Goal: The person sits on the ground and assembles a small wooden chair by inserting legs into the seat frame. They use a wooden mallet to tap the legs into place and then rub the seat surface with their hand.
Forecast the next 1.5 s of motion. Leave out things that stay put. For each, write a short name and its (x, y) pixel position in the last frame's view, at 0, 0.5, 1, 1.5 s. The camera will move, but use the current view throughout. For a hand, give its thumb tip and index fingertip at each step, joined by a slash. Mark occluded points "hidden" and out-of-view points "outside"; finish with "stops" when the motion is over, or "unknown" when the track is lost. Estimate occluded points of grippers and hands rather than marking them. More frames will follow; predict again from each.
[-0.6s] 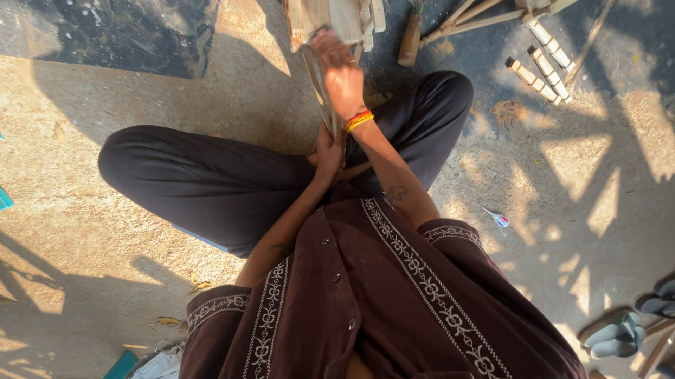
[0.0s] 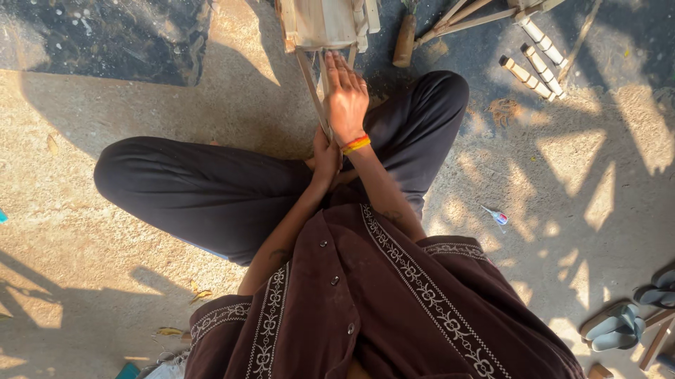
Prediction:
right hand: (338, 70)/(332, 37) (363, 68)/(354, 37) (355, 57)/(358, 47) (354, 62)/(353, 38)

